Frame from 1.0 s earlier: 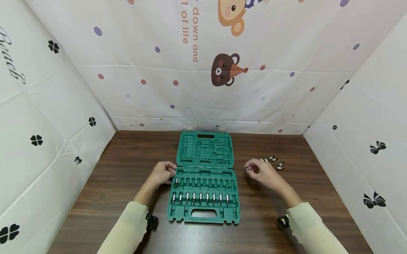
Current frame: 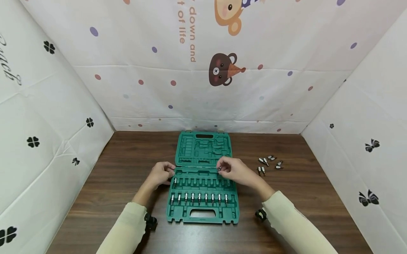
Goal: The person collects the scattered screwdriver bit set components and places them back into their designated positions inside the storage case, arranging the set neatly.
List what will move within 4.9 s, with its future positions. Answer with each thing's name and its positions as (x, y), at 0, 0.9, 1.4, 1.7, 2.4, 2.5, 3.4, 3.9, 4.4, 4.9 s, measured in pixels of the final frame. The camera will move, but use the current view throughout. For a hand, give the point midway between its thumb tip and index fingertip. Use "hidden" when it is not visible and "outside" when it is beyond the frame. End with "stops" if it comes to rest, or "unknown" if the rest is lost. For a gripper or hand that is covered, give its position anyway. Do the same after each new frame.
silver screwdriver bit socket: (219, 169) (193, 174) (184, 177) (181, 179) (180, 180) stops
right hand: (219, 172) (192, 177) (184, 181) (181, 181) (178, 182) (178, 182) (178, 179) (179, 179) (182, 177) (196, 174)

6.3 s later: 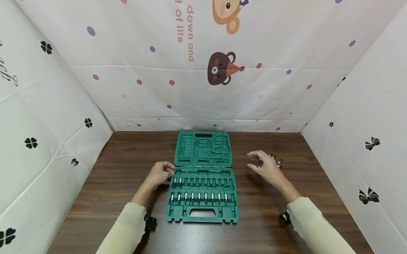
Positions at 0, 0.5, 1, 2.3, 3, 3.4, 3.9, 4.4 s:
silver screwdriver bit socket: hidden hidden (262, 169) (262, 167) (255, 164) (243, 162) (225, 163) (208, 168)
right hand: (250, 161) (261, 164) (264, 168) (266, 169) (257, 165) (244, 164) (225, 165) (208, 170)

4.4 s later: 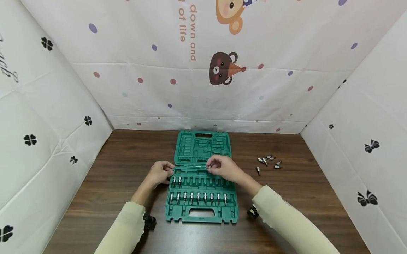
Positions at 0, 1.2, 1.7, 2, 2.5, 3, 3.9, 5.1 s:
silver screwdriver bit socket: (209, 168) (188, 177) (186, 179) stops
right hand: (208, 170) (186, 180) (183, 181) (183, 181) (182, 178) (182, 178) (187, 176) (231, 163)

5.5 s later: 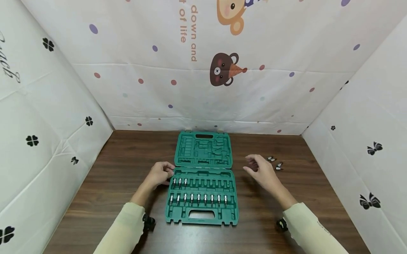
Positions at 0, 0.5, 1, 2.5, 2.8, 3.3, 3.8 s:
silver screwdriver bit socket: (259, 171) (259, 171) (259, 170) (254, 167) (248, 166) (235, 165) (219, 166)
right hand: (247, 164) (257, 167) (260, 170) (256, 169) (250, 167) (236, 167) (219, 167)

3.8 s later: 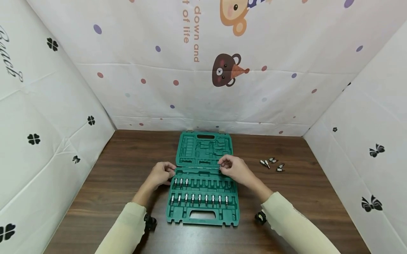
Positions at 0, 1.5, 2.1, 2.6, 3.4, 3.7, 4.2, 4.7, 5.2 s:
silver screwdriver bit socket: (221, 166) (195, 179) (193, 180) stops
right hand: (221, 168) (194, 181) (192, 183) (191, 183) (191, 180) (190, 180) (192, 179) (205, 176) (225, 171)

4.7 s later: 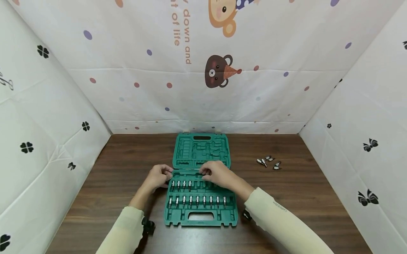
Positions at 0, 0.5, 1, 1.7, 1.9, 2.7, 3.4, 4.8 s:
silver screwdriver bit socket: (277, 168) (277, 168) (277, 168) (277, 168) (277, 168) (276, 168) (275, 169) (258, 166)
right hand: (201, 177) (221, 171) (249, 166) (273, 168) (275, 169) (278, 171) (277, 171) (260, 168)

